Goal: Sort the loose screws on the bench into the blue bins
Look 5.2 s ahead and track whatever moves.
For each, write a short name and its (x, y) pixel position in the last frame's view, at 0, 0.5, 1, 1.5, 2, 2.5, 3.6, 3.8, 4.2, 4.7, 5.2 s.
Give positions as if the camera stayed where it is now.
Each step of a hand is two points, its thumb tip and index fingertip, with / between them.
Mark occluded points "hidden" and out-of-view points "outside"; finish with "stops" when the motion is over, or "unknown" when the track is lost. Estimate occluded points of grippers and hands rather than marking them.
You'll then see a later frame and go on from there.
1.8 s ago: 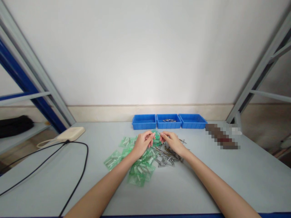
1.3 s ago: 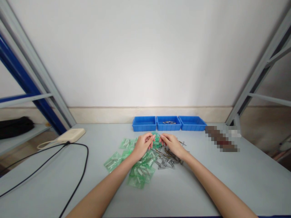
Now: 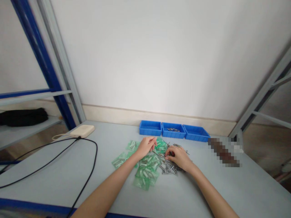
metal screw: hidden (169, 158) (165, 151) (167, 144) (168, 145) (168, 143) hidden hidden hidden hidden hidden
left hand: (157, 138)/(156, 146) (158, 139)/(158, 147) (167, 148)/(163, 156) (165, 144)/(162, 150) (165, 145)/(162, 152) (161, 140)/(162, 146) (162, 143)/(162, 150) stops
right hand: (166, 157)/(166, 157) (169, 157)/(169, 158) (165, 151)/(165, 151) (169, 144)/(167, 152) (169, 145)/(170, 156) (170, 141)/(170, 150) unknown

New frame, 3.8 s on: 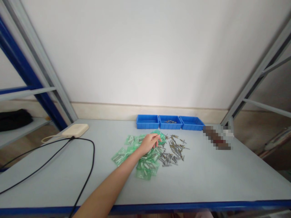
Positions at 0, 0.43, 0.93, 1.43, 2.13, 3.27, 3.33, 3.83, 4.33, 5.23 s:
metal screw: hidden hidden hidden hidden (174, 132) (165, 137) (165, 137) (164, 135) (165, 136) hidden

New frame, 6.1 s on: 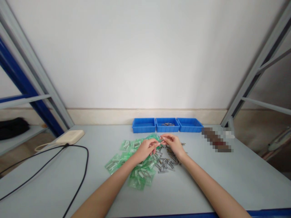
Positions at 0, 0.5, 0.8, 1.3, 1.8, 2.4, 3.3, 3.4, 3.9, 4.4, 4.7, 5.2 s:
metal screw: (161, 139) (160, 141) (160, 140) (159, 139) (159, 140) (161, 140) (159, 143) (159, 142) (158, 140) (174, 121) hidden hidden
left hand: (160, 144)/(160, 148) (158, 141)/(157, 147) (158, 140)/(155, 147) (156, 138)/(154, 145) (157, 140)/(155, 146) (158, 140)/(157, 145) (157, 141)/(153, 147) (157, 141)/(153, 148) (156, 139)/(156, 144) (150, 133)/(151, 143) (151, 133)/(152, 144) (152, 135)/(153, 146)
right hand: (162, 137)/(160, 137) (162, 140)/(162, 143) (161, 139)/(163, 146) (162, 139)/(161, 143) (163, 139)/(161, 141) (163, 138)/(162, 141) (161, 142)/(161, 144) (161, 142)/(161, 144) (160, 141)/(160, 143) (175, 121)/(176, 121) (183, 147)/(181, 145) (171, 141)/(170, 141)

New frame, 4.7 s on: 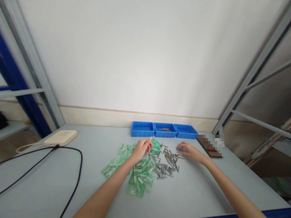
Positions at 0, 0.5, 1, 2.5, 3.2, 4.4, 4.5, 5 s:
metal screw: hidden (167, 146) (163, 145) (159, 146) (160, 145) hidden hidden hidden
left hand: (152, 138)/(152, 149) (153, 140)/(153, 151) (156, 143)/(155, 149) (159, 144)/(156, 150) (158, 145)/(156, 150) (152, 140)/(150, 148) (152, 140)/(150, 149) (157, 145)/(155, 153)
right hand: (180, 153)/(178, 151) (169, 147)/(168, 147) (164, 145)/(165, 144) (161, 146)/(160, 150) (163, 145)/(161, 149) (163, 148)/(164, 148) (164, 148)/(163, 149) (159, 147)/(157, 148)

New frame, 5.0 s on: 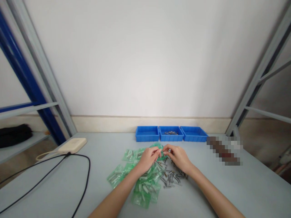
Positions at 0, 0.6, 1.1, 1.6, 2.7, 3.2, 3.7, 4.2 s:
metal screw: hidden hidden hidden hidden hidden (171, 150) (166, 152) (165, 149)
right hand: (164, 152)/(162, 152) (166, 146)/(169, 156) (166, 146)/(168, 156) (166, 146)/(168, 154) (174, 151)/(175, 151) (173, 150)/(173, 151) (168, 150)/(168, 152) (166, 150)/(168, 158)

